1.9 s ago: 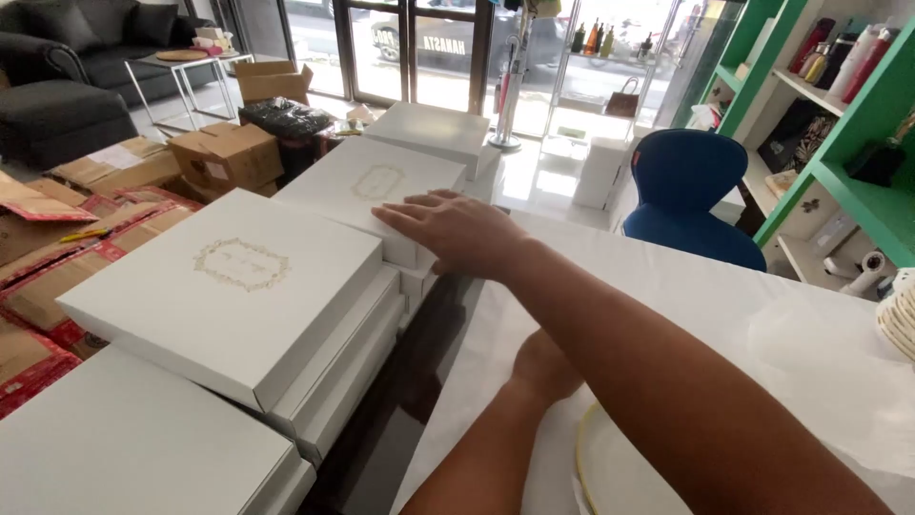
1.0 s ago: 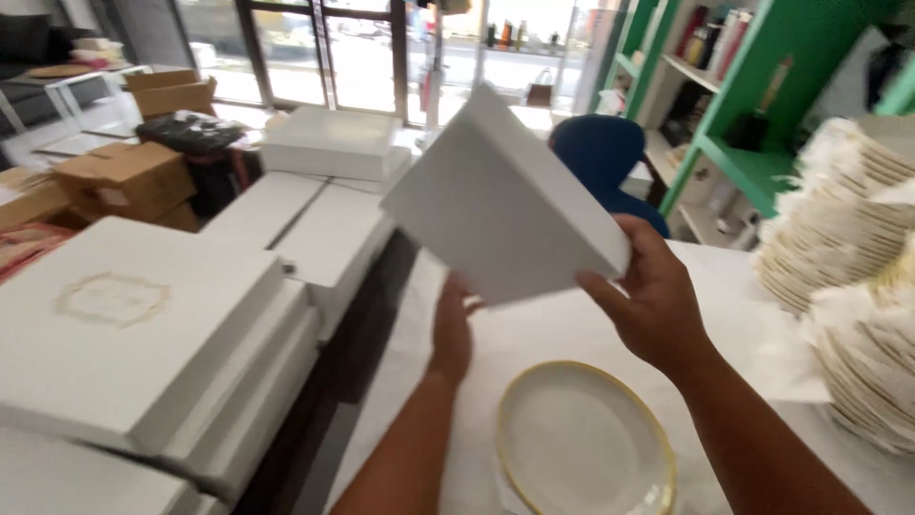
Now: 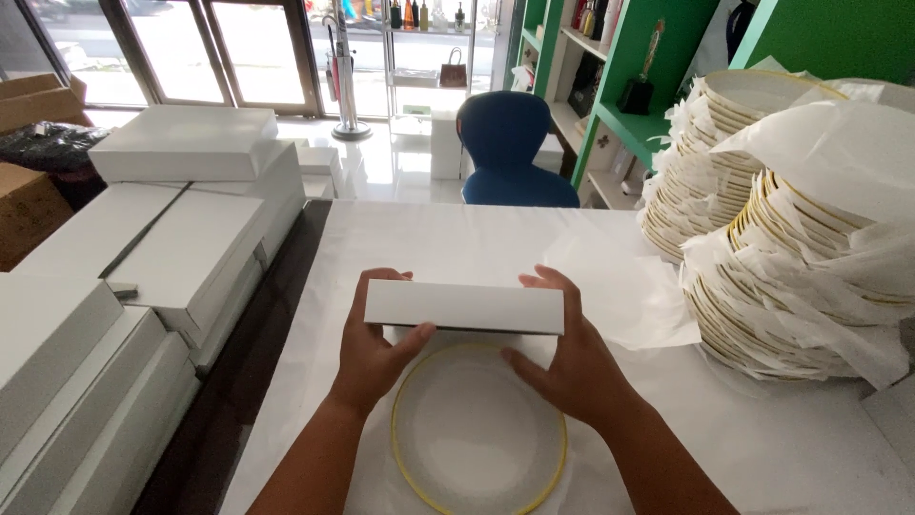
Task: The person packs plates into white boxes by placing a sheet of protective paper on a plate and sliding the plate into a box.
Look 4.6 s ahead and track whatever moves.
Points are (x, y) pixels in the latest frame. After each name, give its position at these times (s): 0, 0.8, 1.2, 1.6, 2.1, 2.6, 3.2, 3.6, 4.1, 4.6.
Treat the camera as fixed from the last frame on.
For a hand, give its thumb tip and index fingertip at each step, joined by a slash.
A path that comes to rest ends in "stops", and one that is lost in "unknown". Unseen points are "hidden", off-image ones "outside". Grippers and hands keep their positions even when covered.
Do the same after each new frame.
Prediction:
white box with gold emblem: (465, 308) (473, 318) (468, 325) (473, 318) (474, 319) (476, 323) (504, 325) (499, 326) (474, 312) (480, 328)
left hand: (433, 325)/(402, 284) (458, 364)/(420, 298) (469, 381)/(428, 306) (459, 359)/(434, 305) (455, 355)/(438, 303) (460, 361)/(441, 319) (452, 367)/(456, 324) (475, 364)/(463, 335) (413, 313)/(409, 298) (407, 302)/(425, 326)
right hand: (504, 355)/(540, 271) (499, 355)/(508, 314) (500, 371)/(496, 332) (511, 350)/(498, 320) (494, 353)/(490, 321) (511, 357)/(495, 325) (485, 351)/(482, 328) (491, 355)/(500, 314) (546, 314)/(557, 285) (551, 300)/(541, 312)

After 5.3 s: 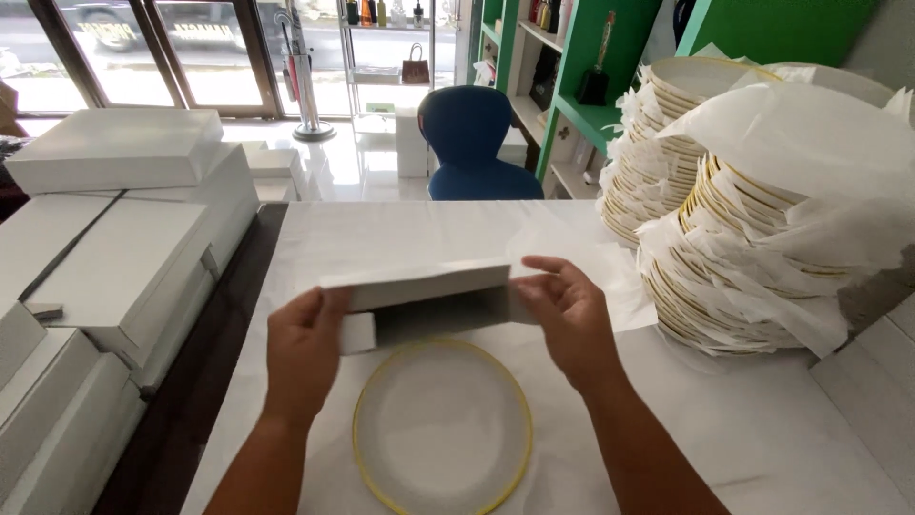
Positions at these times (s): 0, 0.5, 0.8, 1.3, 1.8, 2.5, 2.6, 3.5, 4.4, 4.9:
white box with gold emblem: (429, 303) (427, 303) (429, 302) (442, 296) (447, 305) (404, 259) (410, 269) (404, 263) (479, 313) (511, 331)
gold-rimmed plate with paper lining: (442, 426) (442, 426) (442, 426) (442, 426) (442, 426) (446, 426) (454, 424) (451, 399) (552, 374) hidden
left hand: (327, 291)/(349, 316) (324, 293)/(358, 294) (393, 309)/(358, 281) (325, 291)/(329, 282) (386, 344)/(416, 312) (367, 316)/(384, 326) (370, 325)/(386, 329) (375, 333)/(400, 284) (481, 434)/(513, 357) (547, 499)/(557, 426)
right hand: (523, 287)/(528, 261) (519, 294)/(518, 260) (507, 302)/(495, 299) (538, 287)/(524, 286) (528, 290)/(519, 278) (506, 378)/(494, 377) (505, 364)/(488, 364) (526, 398)/(507, 382) (604, 374)/(597, 360) (577, 362)/(567, 359)

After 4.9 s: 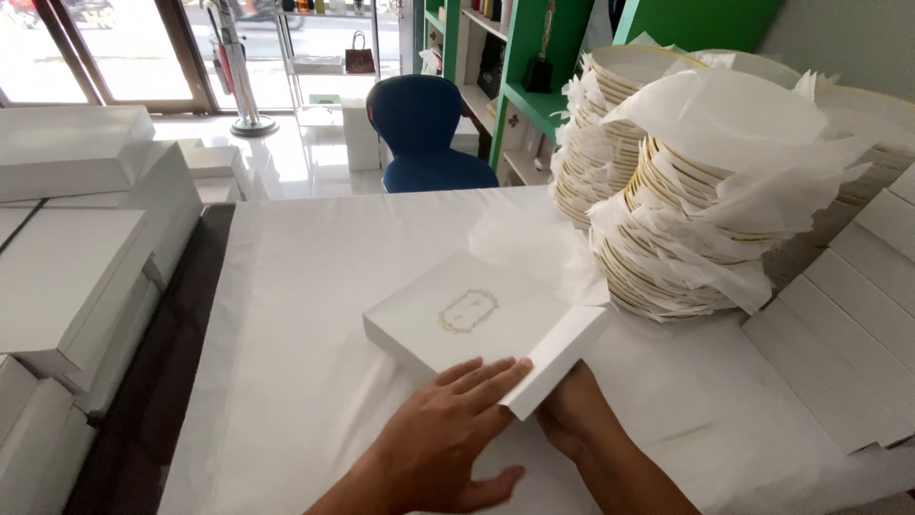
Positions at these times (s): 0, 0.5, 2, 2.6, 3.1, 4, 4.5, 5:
white box with gold emblem: (475, 318) (484, 327) (421, 319) (424, 329) (424, 334) (427, 340) (430, 337) (406, 341)
left hand: (520, 472)/(523, 403) (446, 385)/(459, 330) (368, 340)/(331, 296) (335, 332)/(337, 319) (316, 330)/(314, 306) (324, 337)/(325, 338) (378, 348)/(357, 320) (370, 338)/(363, 327)
right hand: (539, 341)/(529, 339) (533, 327)/(516, 321) (464, 332)/(509, 267) (505, 314)/(532, 266) (522, 303)/(528, 285) (532, 304)/(530, 294) (503, 312)/(516, 298) (448, 326)/(445, 321)

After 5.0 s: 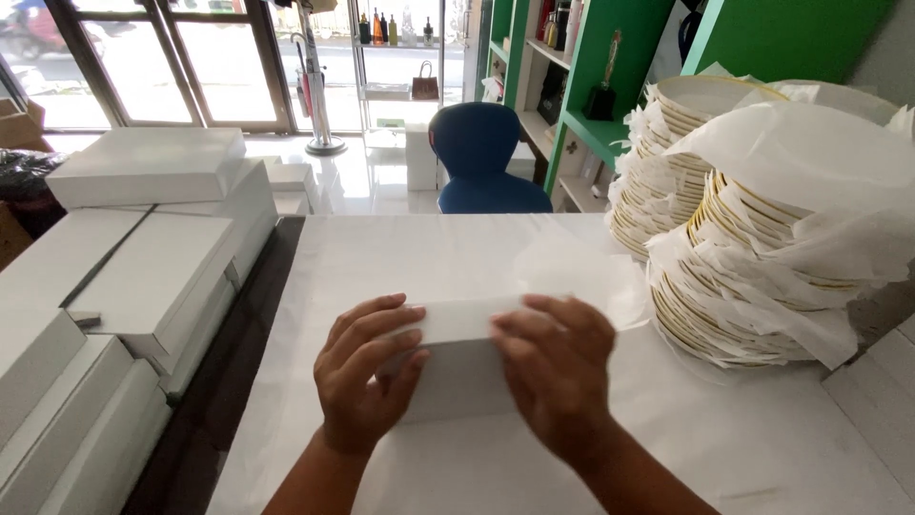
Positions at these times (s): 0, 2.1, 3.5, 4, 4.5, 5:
white box with gold emblem: (457, 355) (656, 461) (857, 466) (876, 463) stops
large white protective paper sheet: (798, 153) (798, 153) (798, 153) (798, 153) (798, 153) (817, 134)
left hand: (423, 348)/(418, 337) outside/(501, 510) (470, 508)/(484, 482) (488, 386)/(486, 330) (465, 374)/(465, 338) (466, 374)/(468, 341)
right hand: (498, 344)/(495, 339) (746, 506)/(735, 488) outside (797, 308)/(777, 289) (777, 197)/(793, 210) (766, 197)/(799, 206)

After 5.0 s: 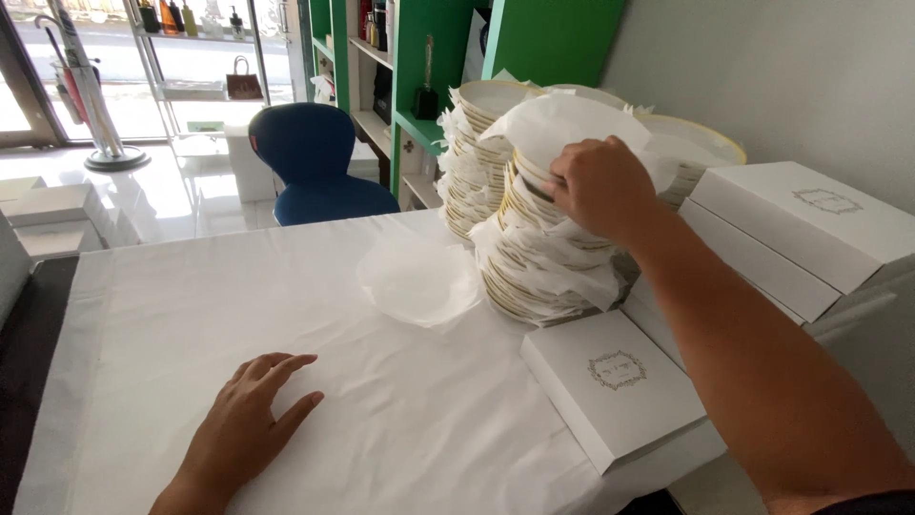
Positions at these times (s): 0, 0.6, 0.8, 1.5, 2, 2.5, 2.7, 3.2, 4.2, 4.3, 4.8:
gold-rimmed white plate: hidden (569, 151) (568, 131) (583, 62) (592, 70) (408, 86) (331, 234) (304, 431) (289, 453) stops
gold-rimmed white plate: hidden hidden (561, 139) (564, 66) (578, 60) (401, 96) (331, 243) (304, 437) (287, 463) stops
large white protective paper sheet: (572, 132) (576, 123) (582, 92) (634, 114) (690, 81) (681, 118) stops
translucent protective paper sheet: hidden hidden hidden (505, 141) (462, 165) (457, 206) (466, 245) (413, 361) (413, 361) (408, 367) (443, 289)
left hand: (315, 396)/(314, 362) (316, 397)/(314, 366) (315, 397)/(313, 368) (316, 393)/(316, 369) (318, 393)/(319, 370) (292, 373)/(295, 338) (188, 351)/(274, 317) (247, 385)/(275, 366) (240, 397)/(241, 388) stops
right hand: (544, 185)/(567, 191) (547, 173)/(560, 175) (550, 141)/(570, 140) (609, 11)/(641, 29) (635, 33)/(630, 36) (427, 137)/(433, 126) (349, 307)/(316, 275) (311, 497)/(296, 490) (402, 368)/(392, 341) (406, 377)/(393, 347) (451, 234)/(461, 234)

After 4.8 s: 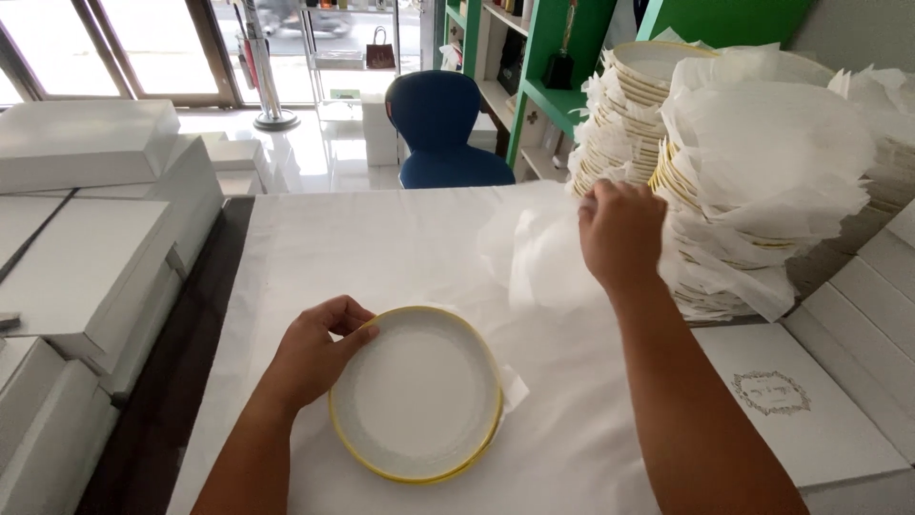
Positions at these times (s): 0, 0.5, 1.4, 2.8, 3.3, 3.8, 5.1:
gold-rimmed white plate: (415, 392) (408, 384) (424, 302) (427, 271) stops
white protective paper sheet: (510, 386) (510, 386) (510, 386) (455, 389) (438, 358) (417, 314) (434, 391)
left hand: (370, 336)/(374, 327) (369, 318)/(372, 315) (369, 306)/(405, 324) (392, 353)/(408, 312) (377, 327)/(398, 291) (340, 285)/(351, 289) (339, 365)/(375, 360)
right hand: (582, 209)/(593, 210) (475, 274)/(481, 252) (496, 265)/(500, 269) (468, 289)/(474, 298) (473, 290)/(481, 301) (496, 270)/(482, 274) (507, 321)/(506, 363)

